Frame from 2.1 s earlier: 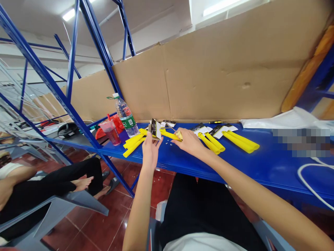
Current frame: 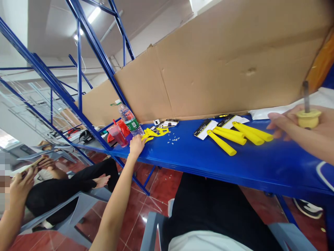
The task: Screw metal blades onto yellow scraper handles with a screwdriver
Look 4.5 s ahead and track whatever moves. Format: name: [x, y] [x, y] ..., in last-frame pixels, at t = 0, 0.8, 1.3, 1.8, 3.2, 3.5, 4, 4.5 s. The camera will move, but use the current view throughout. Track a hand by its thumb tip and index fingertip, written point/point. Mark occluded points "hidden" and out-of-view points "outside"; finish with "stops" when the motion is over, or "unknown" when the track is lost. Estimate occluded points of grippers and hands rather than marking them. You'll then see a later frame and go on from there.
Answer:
black and yellow screwdriver: [308, 119] [273, 127] [178, 122] [169, 124] [154, 127] [157, 119] [161, 126] [161, 117]
yellow T-shaped scraper handle: [146, 140] [150, 139] [139, 140] [138, 140] [152, 155] [145, 153] [138, 153] [139, 154]
metal scraper blade: hidden hidden hidden hidden [151, 137] [141, 135] [130, 137] [133, 138]
small yellow clamp plate: hidden hidden hidden hidden hidden hidden [161, 131] [156, 119]
left hand: [145, 138]/[143, 137] [148, 136]/[150, 135] [137, 136]/[139, 137] [136, 136]/[139, 136] [152, 135]/[156, 143] [140, 135]/[145, 141] [131, 136]/[135, 142] [133, 136]/[139, 142]
right hand: [273, 114]/[273, 128] [241, 128]/[257, 132] [174, 129]/[176, 128] [169, 131]/[169, 128] [150, 140]/[156, 134] [149, 127]/[159, 127] [158, 133]/[161, 131] [157, 121]/[158, 122]

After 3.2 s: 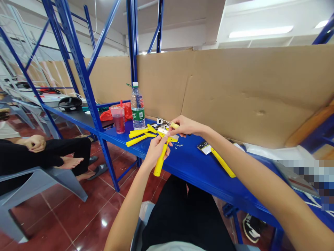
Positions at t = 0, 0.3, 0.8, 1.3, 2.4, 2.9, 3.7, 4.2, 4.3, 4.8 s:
black and yellow screwdriver: [174, 125] [176, 119] [166, 126] [173, 118] [229, 157] [218, 160] stops
yellow T-shaped scraper handle: [162, 153] [156, 148] [148, 146] [149, 147] [191, 170] stops
metal scraper blade: [167, 135] [158, 129] [145, 126] [148, 128] [198, 148] [199, 150] stops
small yellow clamp plate: hidden hidden [165, 130] [167, 118] [204, 152] [198, 153] [198, 153] [200, 156] stops
left hand: [171, 133]/[169, 142] [159, 129]/[158, 136] [149, 125]/[147, 133] [151, 127]/[150, 134] [203, 153]/[197, 158] [207, 161]/[198, 160] [205, 156]/[199, 160] [204, 158]/[198, 162] [204, 158]/[198, 164] [204, 159]/[198, 165]
right hand: [167, 137]/[171, 133] [165, 123]/[173, 127] [161, 132]/[164, 131] [167, 119]/[167, 121] [218, 153]/[216, 156] [204, 158]/[208, 160] [203, 160]/[207, 159] [205, 157]/[208, 158] stops

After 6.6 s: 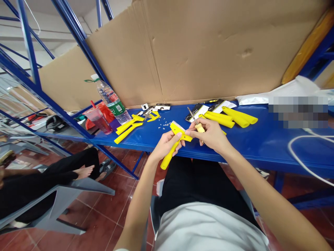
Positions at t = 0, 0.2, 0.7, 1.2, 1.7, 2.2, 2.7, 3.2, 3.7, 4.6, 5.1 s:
black and yellow screwdriver: [199, 128] [199, 127] [200, 128] [199, 128] [179, 112] [170, 117] [173, 118] [174, 116] [173, 116] [170, 121] [170, 121]
yellow T-shaped scraper handle: [172, 147] [172, 148] [172, 147] [172, 147] [158, 139] [144, 138] [145, 138] [148, 139] stops
metal scraper blade: [180, 126] [180, 127] [179, 127] [179, 127] [155, 119] [138, 121] [141, 120] [148, 121] [152, 122] stops
small yellow clamp plate: [181, 132] [181, 132] [181, 133] [180, 133] [156, 123] [139, 123] [141, 123] [148, 123] [151, 124] stops
left hand: [183, 133]/[183, 138] [183, 134]/[184, 138] [183, 134]/[183, 138] [182, 135]/[183, 137] [158, 122]/[160, 128] [143, 122]/[144, 126] [145, 122]/[146, 126] [151, 122]/[152, 128] [155, 122]/[155, 130] [152, 121]/[151, 126] [153, 122]/[151, 125]
right hand: [183, 132]/[191, 130] [183, 132]/[190, 130] [183, 133]/[190, 131] [183, 134]/[190, 130] [168, 116]/[173, 115] [166, 125]/[166, 123] [170, 125]/[170, 124] [170, 121]/[170, 121] [169, 121]/[168, 120] [167, 126]/[167, 126] [168, 124]/[168, 124]

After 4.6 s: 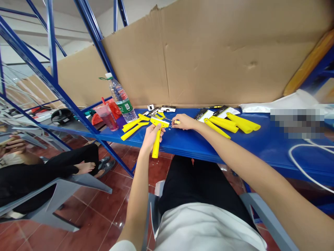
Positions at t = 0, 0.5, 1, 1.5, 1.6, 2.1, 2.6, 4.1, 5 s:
small yellow clamp plate: [160, 123] [160, 123] [158, 124] [159, 124] [159, 124] [160, 124] [160, 124] [165, 127] [168, 129]
left hand: [160, 121]/[158, 125] [161, 122]/[159, 124] [161, 122]/[158, 125] [163, 124]/[160, 125] [164, 124]/[161, 126] [164, 123]/[164, 128] [164, 123]/[163, 129] [168, 127]/[168, 131] [171, 128]/[171, 136]
right hand: [173, 127]/[173, 127] [174, 125]/[174, 125] [164, 124]/[165, 125] [164, 126]/[166, 124] [164, 126]/[166, 124] [163, 127]/[166, 125] [166, 121]/[168, 123] [164, 124]/[164, 124] [164, 126]/[167, 125]

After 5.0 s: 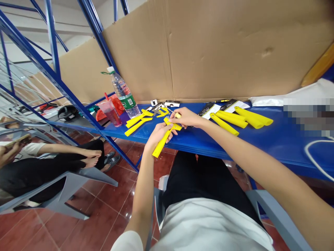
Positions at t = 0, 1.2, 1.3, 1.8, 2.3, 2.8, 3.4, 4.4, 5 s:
black and yellow screwdriver: [177, 116] [185, 112] [185, 111] [184, 111] [182, 116] [182, 115] [182, 114] [179, 110] [179, 109]
yellow T-shaped scraper handle: [165, 137] [171, 127] [170, 127] [166, 129] [159, 128] [159, 128] [160, 129] stops
small yellow clamp plate: [173, 124] [178, 118] [177, 118] hidden hidden hidden hidden hidden hidden
left hand: [175, 123]/[175, 131] [173, 128]/[181, 115] [173, 127]/[180, 116] [172, 123]/[169, 116] [160, 123]/[156, 117] [161, 121]/[157, 116] [161, 122]/[158, 118] [162, 119]/[156, 114] [166, 120]/[161, 113]
right hand: [168, 121]/[171, 120] [172, 113]/[177, 115] [172, 111]/[178, 115] [177, 114]/[179, 114] [179, 122]/[178, 122] [178, 118]/[177, 118] [178, 117]/[177, 116] [170, 110]/[171, 110] [167, 112]/[172, 112]

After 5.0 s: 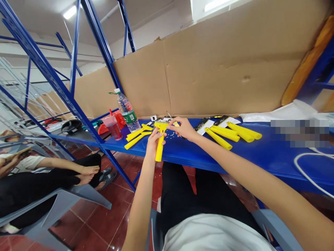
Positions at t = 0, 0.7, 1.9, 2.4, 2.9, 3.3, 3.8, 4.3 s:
black and yellow screwdriver: [176, 124] [176, 123] [179, 125] [183, 125] [178, 116] [183, 111] [181, 113] [180, 112]
right hand: [164, 127]/[170, 126] [165, 126]/[170, 126] [166, 128]/[173, 125] [179, 118]/[182, 115] [177, 116]/[180, 114] [183, 105]/[188, 99] [182, 106]/[187, 101] [181, 107]/[186, 102]

